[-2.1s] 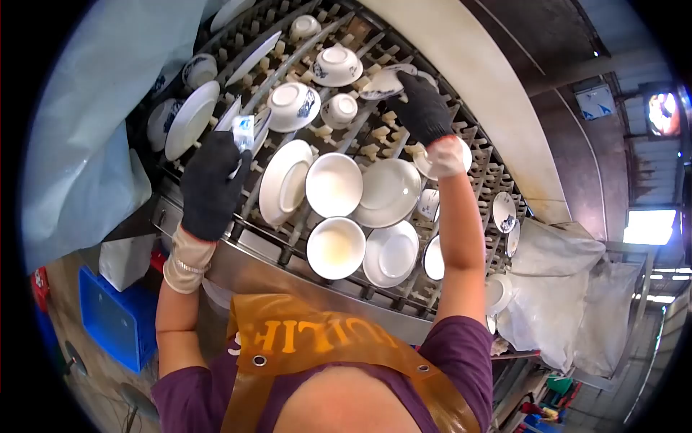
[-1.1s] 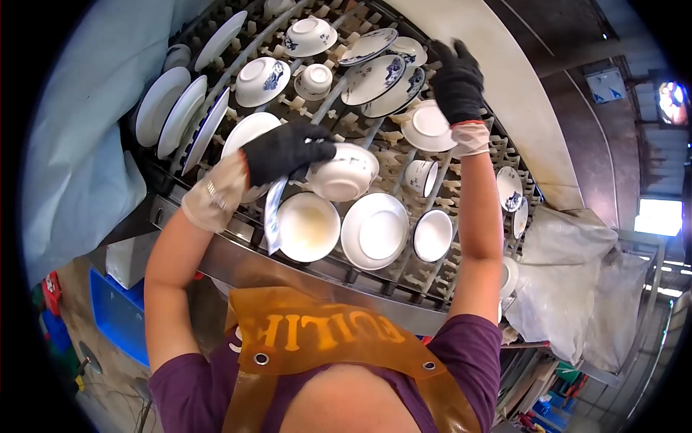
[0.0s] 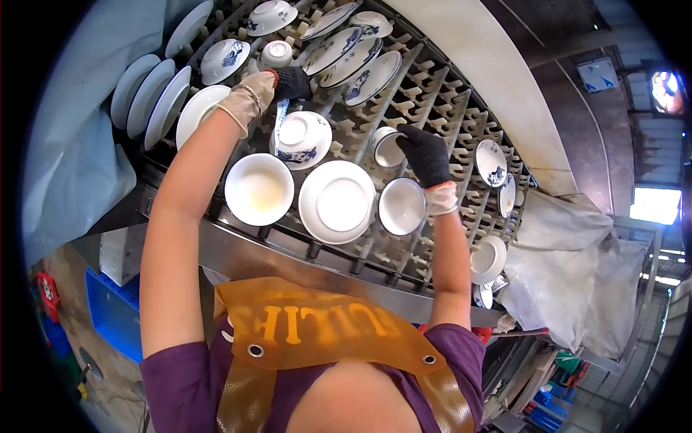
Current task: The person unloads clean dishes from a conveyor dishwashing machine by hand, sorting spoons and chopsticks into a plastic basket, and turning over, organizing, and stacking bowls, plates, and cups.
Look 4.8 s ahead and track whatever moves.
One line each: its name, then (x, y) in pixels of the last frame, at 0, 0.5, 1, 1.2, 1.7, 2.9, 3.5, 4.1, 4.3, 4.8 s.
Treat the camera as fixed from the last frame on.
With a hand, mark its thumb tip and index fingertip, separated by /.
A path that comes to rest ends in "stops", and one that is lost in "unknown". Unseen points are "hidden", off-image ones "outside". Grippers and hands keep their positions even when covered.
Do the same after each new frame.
blue and white wrapper: (281, 115) (285, 120) (239, 209) (228, 253) (276, 280) (339, 289) (359, 295) (384, 305) (387, 306) (399, 307)
black chopstick: hidden hidden hidden (208, 125) (245, 141) (336, 143) (366, 173) (400, 196) (400, 199) (421, 205)
blue-patterned bowl: (259, 189) (259, 189) (260, 187) (278, 197) (432, 166) stops
blue-patterned plate: (337, 201) (340, 205) (362, 168) stops
blue-patterned bowl: (402, 206) (402, 206) (402, 206) (402, 206) (402, 206) (402, 206) (402, 206) (402, 206) (412, 251) (412, 250)
white plate: (200, 114) (200, 114) (222, 137) (215, 129) (215, 129) (215, 129) (215, 129) (215, 129) (215, 129) hidden
blue-patterned plate: (487, 259) (487, 259) (487, 259) (487, 259) (487, 259) (487, 259) (487, 259) (473, 223) (476, 218) (476, 218)
blue-patterned plate: hidden hidden hidden hidden hidden hidden hidden (503, 278) (503, 278) (487, 262)
left hand: (298, 99)/(293, 96) (305, 91)/(301, 86) (248, 132)/(254, 122) (193, 175)/(194, 161) (254, 243)/(248, 234) (321, 255)/(320, 251) (347, 263)/(349, 259) (386, 272)/(374, 232) (387, 274)/(378, 236) (399, 278)/(398, 243)
right hand: (402, 142)/(403, 128) (355, 211)/(355, 172) (283, 223)/(276, 209) (301, 231)/(295, 224) (445, 191)/(465, 181) (514, 184)/(522, 189) (510, 219)/(523, 212) (468, 261)/(465, 254) (417, 265)/(433, 234) (492, 261)/(503, 258)

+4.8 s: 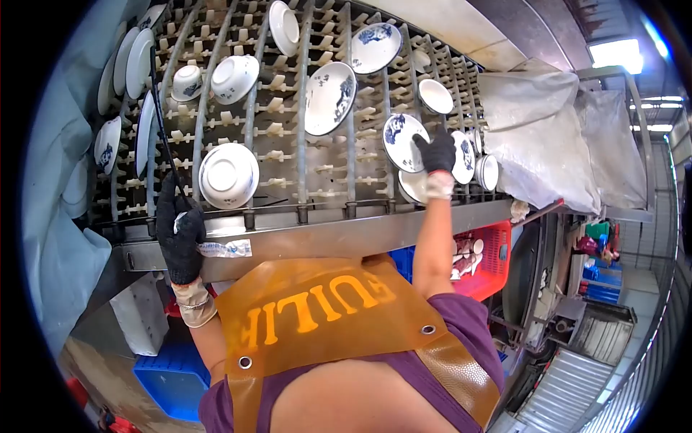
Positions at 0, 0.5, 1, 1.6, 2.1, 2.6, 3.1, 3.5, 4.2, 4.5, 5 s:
blue and white wrapper: (226, 249) (246, 247) (265, 245) (291, 245) (311, 237) (332, 234) (344, 232) (362, 231) (376, 229) (379, 228) (394, 226)
black chopstick: (161, 124) (184, 114) (202, 114) (213, 108) (249, 121) (271, 119) (288, 118) (316, 121) (341, 125) (352, 127) (379, 122)
blue-patterned plate: (405, 142) (378, 133) (360, 137) stops
blue-patterned bowl: (413, 186) (415, 178) stops
blue-patterned cup: (440, 159) (440, 159) (440, 159) (430, 139) stops
blue-patterned plate: (463, 157) (463, 157) (463, 157) (463, 157) (463, 157) (463, 157) (463, 157) (461, 166) (461, 114) stops
small white cup: hidden (475, 143) (475, 143) (475, 143) (475, 143) (475, 143) (475, 143) (476, 144) (478, 145) (456, 156) (456, 156)
blue-patterned bowl: (488, 172) (488, 172) (488, 172) (488, 172) (488, 172) (488, 172) (488, 172) (488, 172) (488, 172) (488, 172) (473, 176)
left hand: (193, 214)/(174, 176) (214, 215)/(194, 177) (230, 208)/(211, 173) (262, 198)/(237, 172) (283, 202)/(262, 180) (302, 201)/(285, 180) (319, 204)/(301, 182) (339, 204)/(325, 181) (358, 202)/(345, 181) (364, 200)/(352, 181) (383, 199)/(376, 177)
right hand: (413, 138)/(428, 128) (397, 137)/(408, 125) (437, 173)/(448, 156) (429, 150)/(432, 126) (444, 117)/(448, 105) (418, 104)/(421, 88) (411, 114)/(418, 97) (467, 149)/(465, 139) (486, 146)/(483, 133) (485, 174)/(493, 158) (488, 170)/(487, 163)

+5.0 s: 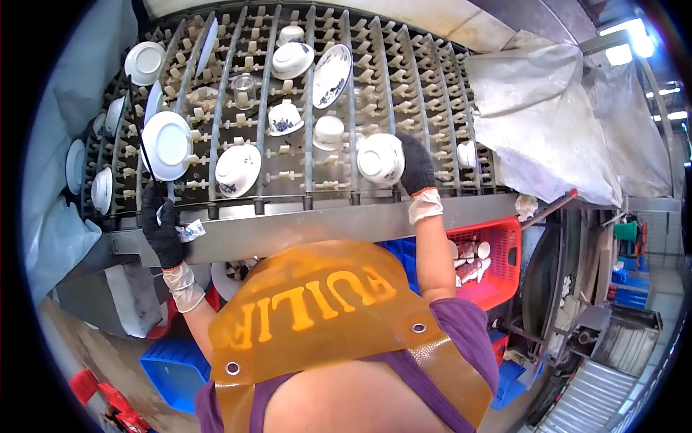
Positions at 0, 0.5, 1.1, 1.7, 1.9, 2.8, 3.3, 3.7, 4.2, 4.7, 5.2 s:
blue and white wrapper: (191, 231) (204, 230) (227, 227) hidden hidden hidden hidden hidden hidden hidden hidden
black chopstick: (140, 135) (157, 127) (171, 125) hidden hidden hidden hidden hidden hidden hidden hidden
small white cup: (466, 154) (466, 154) (424, 132) (411, 124) stops
white plate: hidden hidden (450, 255) (450, 255) (450, 255) (450, 255) (450, 255) (450, 255) (450, 255) (450, 255) (502, 251)
bunch of black chopsticks: hidden hidden hidden (469, 255) (480, 261) (487, 238) (495, 250) (489, 256) (492, 253) (484, 251) (522, 258)
left hand: (168, 203)/(153, 183) (181, 201)/(165, 180) (203, 196)/(186, 175) (407, 212)/(414, 201) (408, 209)/(413, 199) (424, 204)/(427, 197) (414, 200)/(416, 193) (426, 200)/(429, 193) (435, 200)/(439, 193) (452, 197)/(454, 191) (466, 201)/(473, 195)
right hand: (398, 148)/(399, 137) (413, 93)/(418, 82) (436, 135)/(438, 123) (484, 243)/(482, 240) (461, 263)/(466, 262) (480, 236)/(479, 238) (482, 253)/(483, 253) (478, 267)/(477, 266) (479, 258)/(479, 262) (475, 260)/(475, 261) (515, 255)/(513, 251)

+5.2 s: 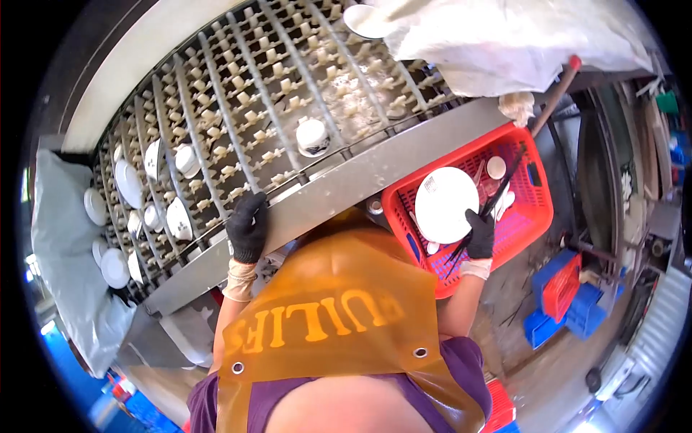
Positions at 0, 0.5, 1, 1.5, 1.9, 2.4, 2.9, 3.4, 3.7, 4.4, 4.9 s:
blue and white wrapper: hidden hidden hidden hidden (380, 254) (381, 267) (396, 283) (368, 315) (376, 316) (375, 269) (374, 240)
white plate: (447, 205) (336, 91) stops
bunch of black chopsticks: (487, 208) (362, 73) (424, 194) (523, 239) (460, 260) (502, 296) (612, 242) hidden hidden hidden hidden
blue-patterned bowl: (375, 206) (375, 206) (375, 206) (375, 206) (375, 206) (375, 206) (375, 206) (375, 206) (375, 206) (402, 181) (380, 211)
left hand: (259, 207)/(261, 197) (264, 203)/(267, 192) (275, 199)/(274, 186) (290, 191)/(292, 177) (381, 215)/(387, 204) (388, 230)/(392, 224) (407, 252)/(407, 244) (355, 296)/(354, 290) (356, 309)/(356, 305) (367, 239)/(367, 235) (364, 226)/(364, 225)
right hand: (466, 209)/(466, 201) (377, 109)/(385, 104) (424, 214)/(423, 210) (528, 231)/(522, 228) (454, 248)/(445, 247) (474, 291)/(473, 288) (615, 280)/(617, 275) (420, 319)/(415, 308) (405, 277)/(405, 271) (394, 195)/(394, 184) (374, 214)/(375, 208)

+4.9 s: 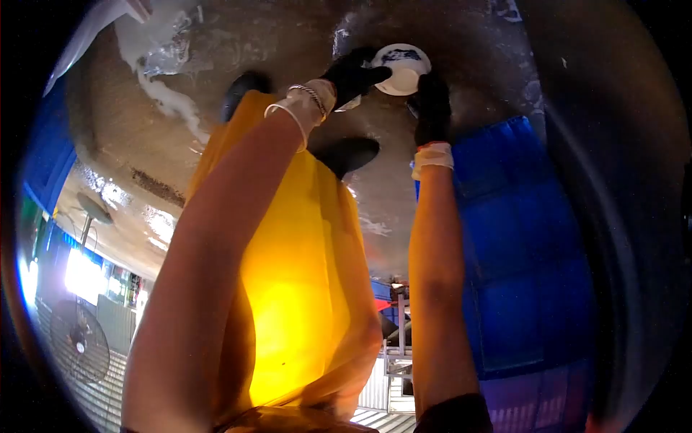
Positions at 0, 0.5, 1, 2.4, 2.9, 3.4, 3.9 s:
blue-patterned bowl: (400, 69) (360, 120) (370, 208) hidden hidden hidden hidden
left hand: (390, 71)/(380, 60) (213, 40)/(189, 17) (224, 16)/(207, 10) unknown
right hand: (421, 84)/(427, 74) (383, 127)/(383, 99) (377, 216)/(380, 196) unknown

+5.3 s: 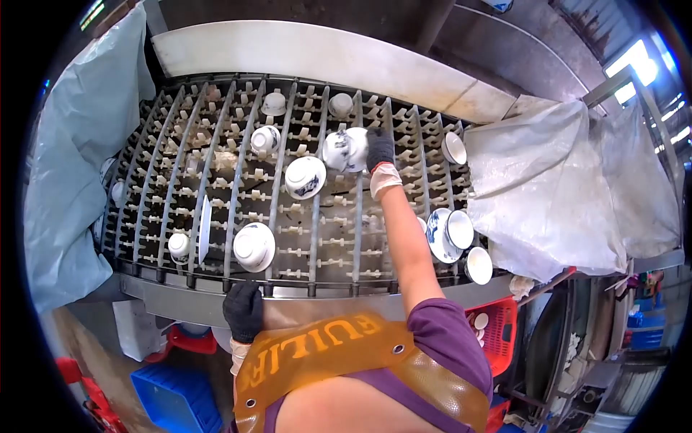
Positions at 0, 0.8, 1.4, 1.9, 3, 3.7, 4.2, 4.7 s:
white bowl: (361, 147) (380, 133) stops
blue-patterned plate: (441, 235) (441, 235) (455, 202) (441, 165) stops
small white cup: (421, 226) (421, 226) (421, 226) (405, 228) (373, 208) stops
white bowl: (460, 229) (450, 232) (443, 233) (409, 236) stops
white bowl: (478, 265) (478, 265) (478, 265) (478, 265) (476, 252) (442, 247) stops
white bowl: hidden hidden hidden (497, 238) (497, 238) (488, 227) (458, 219) (458, 219)
small white cup: hidden hidden hidden (480, 183) (480, 183) (480, 183) (475, 181) (453, 175)
left hand: (255, 294)/(254, 286) (276, 294)/(276, 285) (296, 293)/(297, 283) (311, 292)/(310, 287) (342, 295)/(341, 286) (366, 294)/(364, 290) (369, 294)/(371, 288) (376, 290)/(375, 284)
right hand: (371, 129)/(370, 128) (442, 142)/(441, 143) (466, 183)/(471, 176) (409, 222)/(406, 209) (458, 269)/(470, 247) (475, 229)/(479, 224) (474, 179)/(481, 169) (496, 188)/(500, 184)

